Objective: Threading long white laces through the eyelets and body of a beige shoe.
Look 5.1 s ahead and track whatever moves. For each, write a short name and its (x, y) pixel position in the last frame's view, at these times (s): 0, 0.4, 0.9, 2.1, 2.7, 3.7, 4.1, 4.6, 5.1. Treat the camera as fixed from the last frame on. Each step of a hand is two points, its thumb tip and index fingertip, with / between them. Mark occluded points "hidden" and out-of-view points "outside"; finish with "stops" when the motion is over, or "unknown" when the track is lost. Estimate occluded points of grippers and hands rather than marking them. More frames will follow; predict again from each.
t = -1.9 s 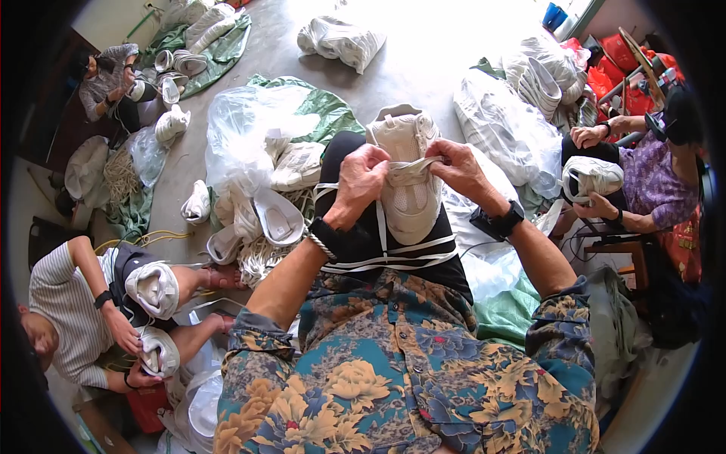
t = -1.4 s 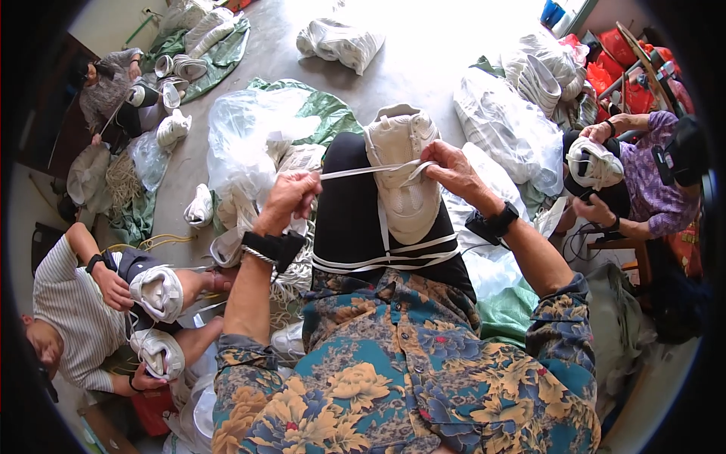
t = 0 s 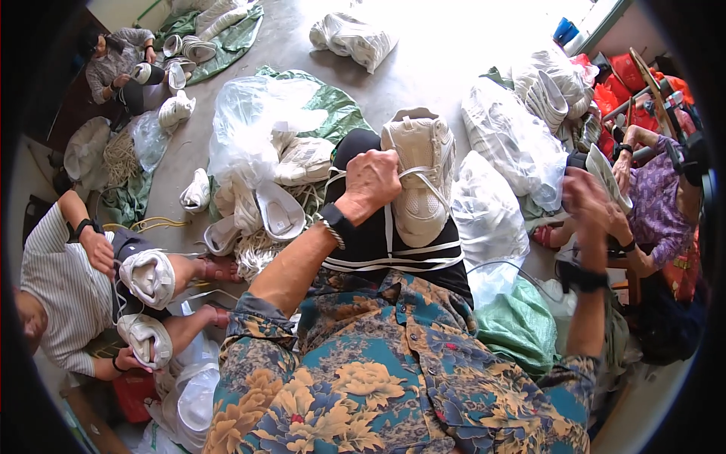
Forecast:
long white shoelace: (420, 175) (399, 174) (397, 175) (428, 184) (431, 180) (424, 157) (409, 167) (417, 163) (427, 159)
left hand: (397, 164)/(393, 169) (387, 167)/(399, 146) (387, 167)/(391, 154) (427, 162)/(433, 158) (427, 150)/(428, 154) (297, 144)/(302, 143) (133, 231)/(139, 226) (394, 175)/(395, 170) (399, 171)/(393, 174)
right hand: (577, 183)/(573, 174) (406, 158)/(406, 153) (411, 159)/(411, 153) (446, 164)/(446, 167) (446, 158)/(433, 150) (598, 90)/(594, 94) (518, 118)/(507, 120) (434, 154)/(442, 153) (487, 132)/(496, 145)

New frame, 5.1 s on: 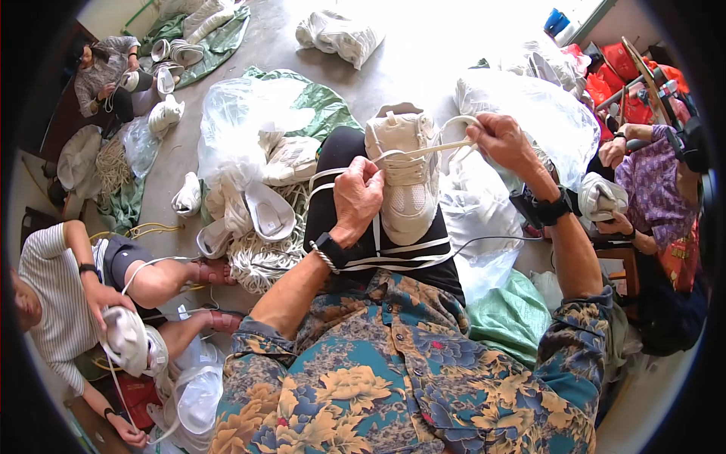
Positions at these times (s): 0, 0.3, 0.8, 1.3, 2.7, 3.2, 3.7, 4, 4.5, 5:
long white shoelace: (408, 155) (399, 158) (390, 159) (430, 158) (379, 168) (377, 165) (379, 166) (397, 165) (414, 168) (417, 163)
left hand: (380, 169)/(374, 172) (368, 163)/(364, 159) (332, 166)/(332, 165) (369, 157)/(376, 163) (363, 163)/(373, 142) (362, 163)/(366, 150) (442, 187)/(439, 191) (462, 217)/(449, 222) (404, 150)/(410, 150) (412, 148)/(420, 150)
right hand: (468, 125)/(479, 137) (424, 158)/(423, 151) (420, 143)/(410, 129) (663, 183)/(661, 172) (377, 156)/(374, 150) (400, 149)/(390, 131) (446, 161)/(444, 164) (433, 156)/(432, 160) (429, 156)/(429, 157) (433, 153)/(436, 152)

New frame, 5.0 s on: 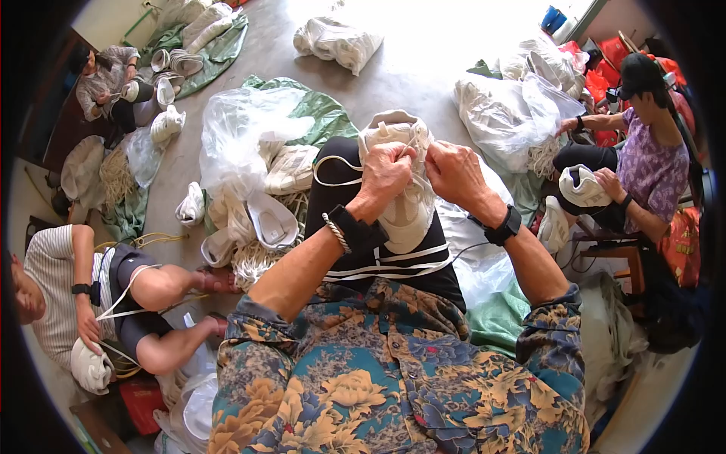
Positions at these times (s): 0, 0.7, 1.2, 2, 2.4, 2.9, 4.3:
long white shoelace: (414, 170) (411, 170) (415, 168) (384, 180) (394, 165) (395, 169) (393, 171)
left hand: (409, 155)/(416, 157) (402, 143)/(404, 148) (413, 160)/(413, 156) (366, 159)/(362, 167) (386, 158)/(379, 157) (385, 161)/(379, 161) (385, 162)/(379, 164)
right hand: (430, 159)/(433, 158) (429, 157)/(418, 151) (427, 162)/(423, 155) (375, 165)/(372, 159) (410, 148)/(407, 140) (409, 154)/(409, 146) (408, 157)/(397, 142)

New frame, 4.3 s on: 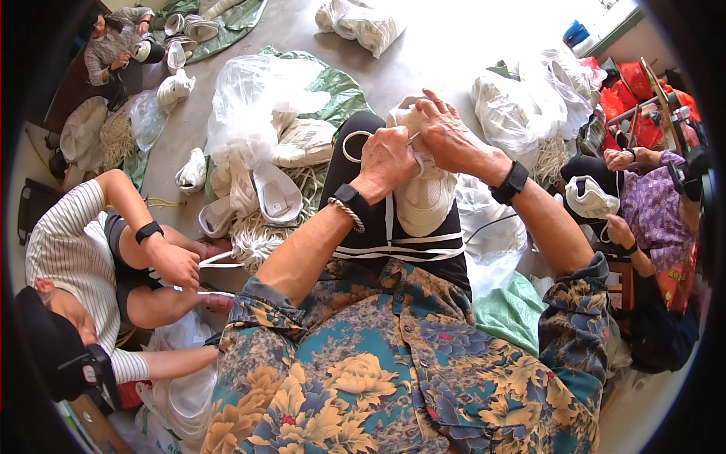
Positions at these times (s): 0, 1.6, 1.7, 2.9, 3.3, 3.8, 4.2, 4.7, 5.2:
long white shoelace: (416, 153) (420, 157) (420, 157) (425, 161) (432, 154) (321, 167) (386, 154) (396, 151) (421, 155)
left hand: (411, 143)/(403, 145) (418, 139)/(419, 141) (414, 140)/(416, 141) (400, 143)/(393, 136) (386, 179)/(383, 179) (270, 167)/(276, 178) (352, 164)/(376, 156) (363, 145)/(365, 145) (403, 137)/(402, 138)
right hand: (432, 142)/(422, 126) (428, 141)/(432, 138) (428, 140)/(431, 137) (433, 130)/(429, 127) (349, 169)/(351, 163) (341, 179)/(335, 167) (425, 136)/(421, 133) (427, 135)/(423, 130) (432, 135)/(430, 131)

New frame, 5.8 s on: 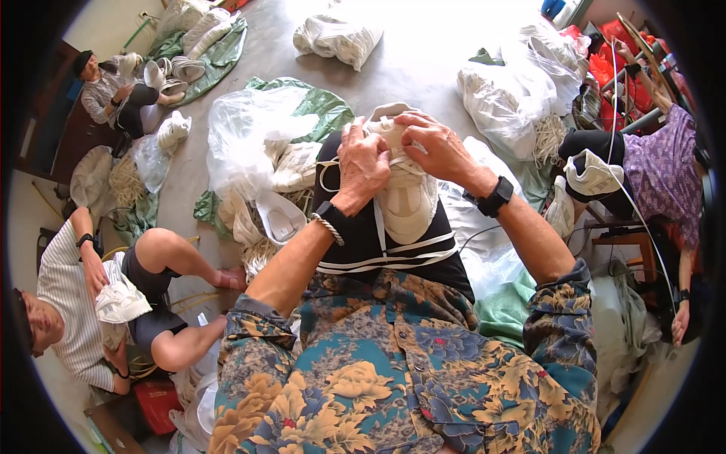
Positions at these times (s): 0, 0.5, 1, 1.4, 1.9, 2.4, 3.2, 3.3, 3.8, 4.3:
long white shoelace: (402, 163) (395, 162) (392, 156) (415, 147) (399, 158) (397, 159) (419, 161) (419, 163) (408, 159) (394, 152)
left hand: (384, 153)/(382, 147) (372, 143)/(372, 136) (363, 155)/(356, 157) (284, 176)/(278, 182) (382, 156)/(381, 153) (376, 160)/(375, 157) (414, 147)/(406, 146) (411, 154)/(403, 153) (394, 148)/(389, 143) (355, 155)/(355, 163)
right hand: (407, 145)/(408, 142) (412, 140)/(410, 135) (446, 113)/(439, 113) (657, 127)/(658, 134) (429, 152)/(422, 144) (416, 143)/(412, 140) (423, 147)/(420, 144) (422, 148)/(419, 145) (417, 145)/(417, 140) (423, 147)/(423, 145)

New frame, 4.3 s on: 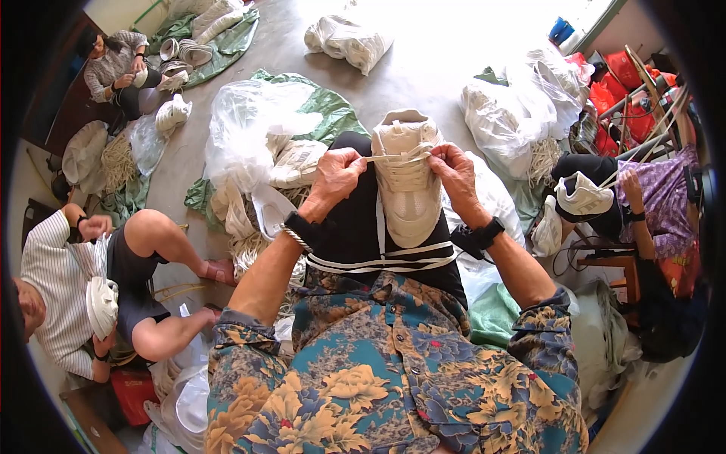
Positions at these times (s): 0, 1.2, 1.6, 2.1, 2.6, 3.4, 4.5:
long white shoelace: (403, 159) (395, 157) (406, 157) (420, 158) (396, 161) (392, 162) (382, 173)
left hand: (365, 157)/(363, 166) (341, 154)/(341, 167) (339, 148)/(354, 152) (311, 151)/(319, 153) (188, 239)/(189, 244) (376, 158)/(373, 161) (375, 156)/(382, 146)
right hand: (431, 157)/(431, 155) (436, 163)/(429, 156) (541, 121)/(535, 111) (608, 182)/(607, 181) (434, 157)/(430, 156) (405, 144)/(403, 142) unknown

